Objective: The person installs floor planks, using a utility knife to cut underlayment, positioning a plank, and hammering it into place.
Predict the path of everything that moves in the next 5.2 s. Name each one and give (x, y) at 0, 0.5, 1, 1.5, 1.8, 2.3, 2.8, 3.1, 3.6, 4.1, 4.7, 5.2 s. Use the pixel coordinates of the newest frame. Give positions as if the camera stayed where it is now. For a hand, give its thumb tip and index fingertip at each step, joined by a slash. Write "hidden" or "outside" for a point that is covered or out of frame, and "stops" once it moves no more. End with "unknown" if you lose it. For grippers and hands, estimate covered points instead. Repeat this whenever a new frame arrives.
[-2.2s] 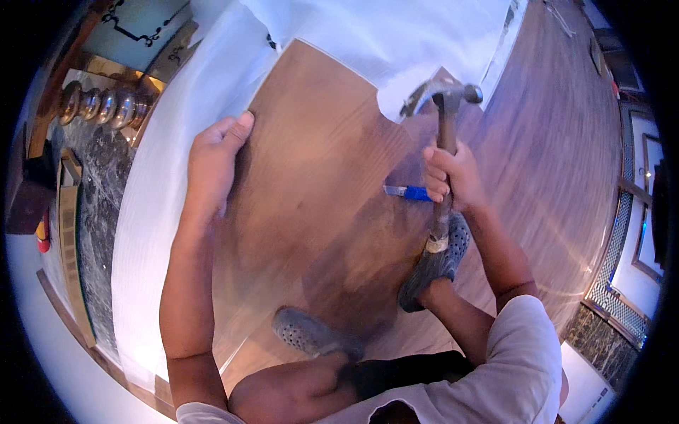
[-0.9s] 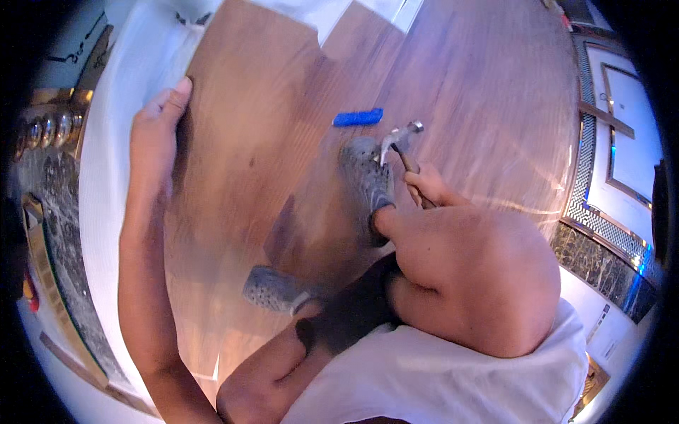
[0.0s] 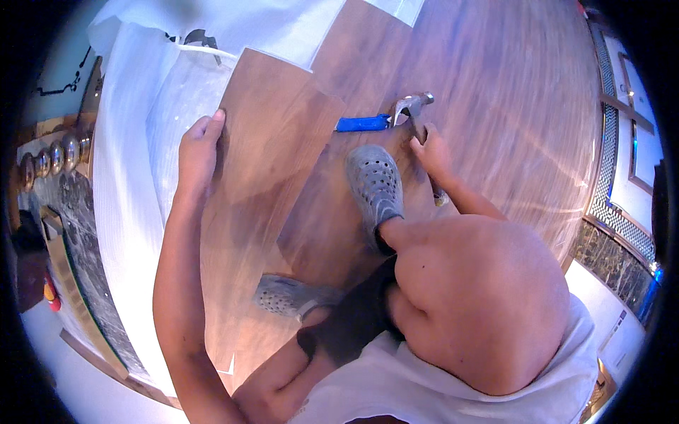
claw hammer with wooden handle: (420, 132) (413, 136) (420, 136) (397, 99) (400, 98) (404, 106) (393, 98) (381, 119) (390, 85) (380, 84) (378, 80) (368, 103)
notched wood-look floor plank: (260, 201) (260, 194) (258, 200) (262, 194) (264, 194) (266, 187) (266, 180) (258, 181) (261, 177) (261, 177) (263, 171) (246, 162)
left hand: (220, 112)/(228, 132) (222, 112)/(232, 128) (221, 113)/(228, 137) (228, 111)/(234, 135) (231, 113)/(238, 133) (227, 112)/(234, 132) (209, 112)/(221, 129) (203, 104)/(216, 123) (205, 101)/(215, 123) (211, 100)/(220, 124) (206, 102)/(218, 121) (188, 86)/(200, 111)
right hand: (413, 140)/(424, 128) (394, 144)/(406, 135) (416, 139)/(424, 132) (387, 113)/(395, 109) (391, 115)/(400, 107) (393, 132)/(398, 115) (389, 129)/(396, 115) (387, 132)/(380, 124) (381, 103)/(387, 97) (371, 106)/(375, 96) (375, 110)/(375, 99) (362, 122)/(367, 114)

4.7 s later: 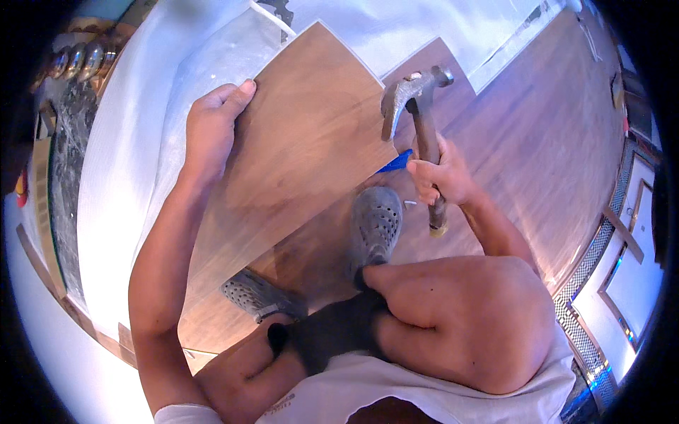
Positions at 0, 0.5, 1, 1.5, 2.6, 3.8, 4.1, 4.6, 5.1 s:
claw hammer with wooden handle: (426, 138) (406, 153) (443, 130) (445, 123) (422, 148) (433, 155) (446, 148) (480, 140) (427, 171)
notched wood-look floor plank: (281, 178) (269, 166) (282, 167) (286, 165) (284, 166) (300, 178) (304, 188) (307, 192) (301, 190)
left hand: (252, 82)/(256, 105) (244, 57)/(242, 87) (259, 67)/(256, 94) (263, 70)/(261, 98) (258, 66)/(255, 100) (280, 88)/(270, 117) (291, 93)/(274, 126) (298, 104)/(281, 132) (293, 96)/(274, 126)
right hand: (411, 166)/(414, 153) (392, 168)/(400, 162) (426, 151)/(432, 143) (438, 153)/(442, 138) (410, 171)/(414, 163) (416, 161)/(422, 158) (429, 163)/(434, 158) (457, 140)/(463, 145) (411, 171)/(417, 173)

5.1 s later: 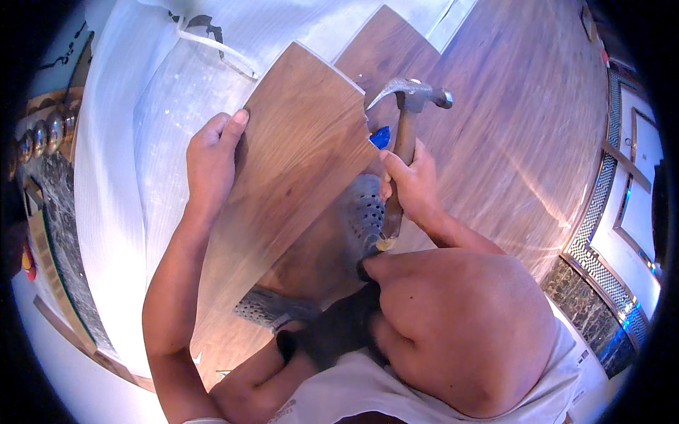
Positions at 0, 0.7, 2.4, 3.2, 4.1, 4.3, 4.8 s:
claw hammer with wooden handle: (403, 148) (396, 153) (402, 179) (425, 168) (419, 170) (420, 170) (410, 166)
notched wood-look floor plank: (276, 201) (275, 200) (276, 239) (278, 220) (291, 227) (292, 230) (272, 238)
left hand: (243, 110)/(234, 145) (247, 106)/(235, 142) (202, 137)/(222, 144) (216, 130)/(221, 143) (228, 131)/(239, 155) (225, 133)/(238, 156) (183, 138)/(205, 149)
right hand: (386, 153)/(393, 153) (376, 161)/(385, 153) (372, 170)/(369, 174) (395, 170)/(398, 159) (388, 181)/(391, 167) (388, 186)/(390, 168) (375, 182)/(374, 157)

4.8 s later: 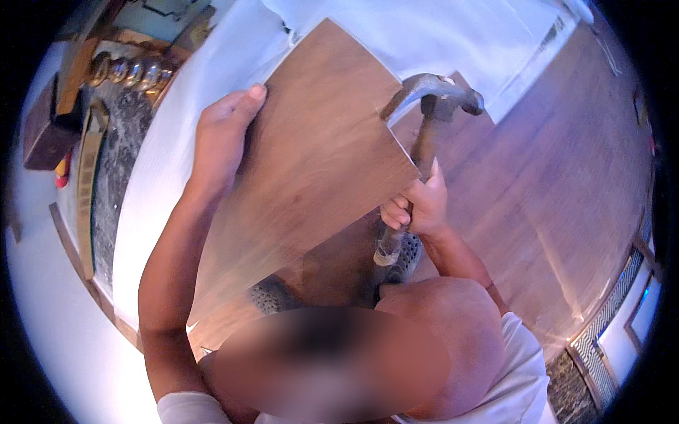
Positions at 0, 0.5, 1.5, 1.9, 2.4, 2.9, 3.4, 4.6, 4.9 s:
claw hammer with wooden handle: (422, 157) (467, 150) (482, 210) stops
notched wood-look floor plank: (295, 191) (272, 185) (289, 194) (270, 207) (237, 228) (228, 236) (213, 245) (208, 262) (208, 260)
left hand: (260, 84)/(271, 105) (252, 79)/(261, 94) (312, 111)/(303, 119) (321, 110)/(315, 113) (217, 255)/(221, 254) (223, 282)/(228, 269) (215, 287)/(219, 274) (211, 292)/(213, 281) (211, 290)/(213, 280)
right hand: (394, 175)/(400, 157) (453, 157)/(455, 155) (425, 168)/(419, 154) (388, 157)/(382, 153) (408, 122)/(401, 114) (409, 101)/(399, 102) (245, 106)/(247, 89) (222, 179)/(236, 154) (221, 176)/(235, 152)

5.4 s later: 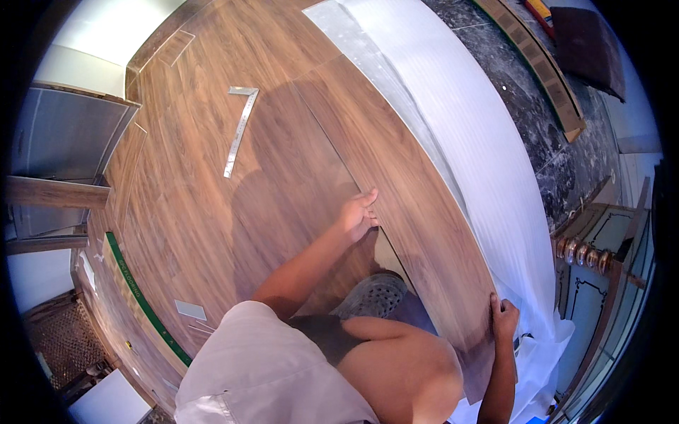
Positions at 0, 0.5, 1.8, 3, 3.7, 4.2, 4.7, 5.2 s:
notched wood-look floor plank: (403, 185) (405, 193) (378, 242) (386, 220) stops
white cable: (513, 345) (513, 345) (513, 345) (508, 371) (515, 368) stops
left hand: (374, 189)/(378, 192) (375, 191)/(379, 196) (330, 191)/(319, 193) (412, 318)/(434, 321) (414, 317)/(438, 316) (357, 243)/(371, 223) (227, 221)/(225, 208) (352, 189)/(365, 161)
right hand: (493, 296)/(500, 313) (502, 304)/(510, 322) (458, 292)/(461, 296) (494, 361)/(486, 362) (475, 375)/(476, 374) (444, 354)/(447, 349) (425, 393)/(429, 391) (458, 356)/(462, 351)

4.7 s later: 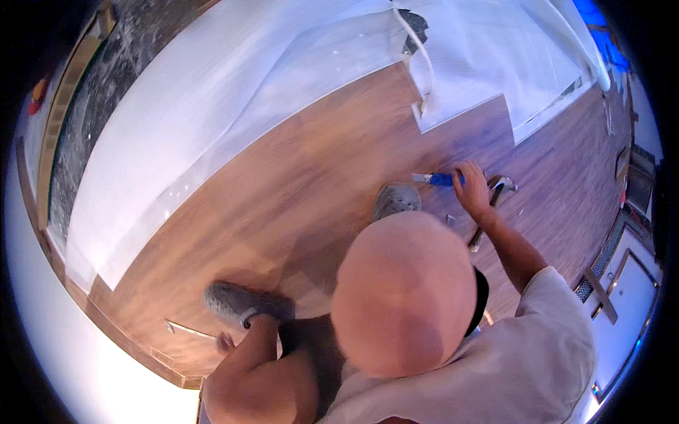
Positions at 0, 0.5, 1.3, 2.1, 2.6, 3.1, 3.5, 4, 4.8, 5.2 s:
claw hammer with wooden handle: (490, 208) (490, 208) (490, 208) (490, 208) (490, 208) (490, 208) (485, 227) (478, 228) (163, 155) (113, 200)
left hand: (225, 331)/(221, 327) (188, 254)/(168, 246) (192, 255)/(167, 249) (181, 257)/(154, 248) (182, 230)/(161, 209) (179, 229)/(161, 205) (169, 231)/(157, 216) (187, 218)/(167, 196) (179, 221)/(165, 196) (179, 201)/(170, 189)
right hand: (456, 173)/(456, 166) (370, 149)/(368, 139) (258, 152)/(255, 127) (248, 166)/(235, 149) (244, 163)/(235, 150) (492, 170)/(497, 171) (484, 194)/(489, 191) (482, 219)/(489, 214) (231, 76)/(243, 71) (135, 160)/(133, 150)

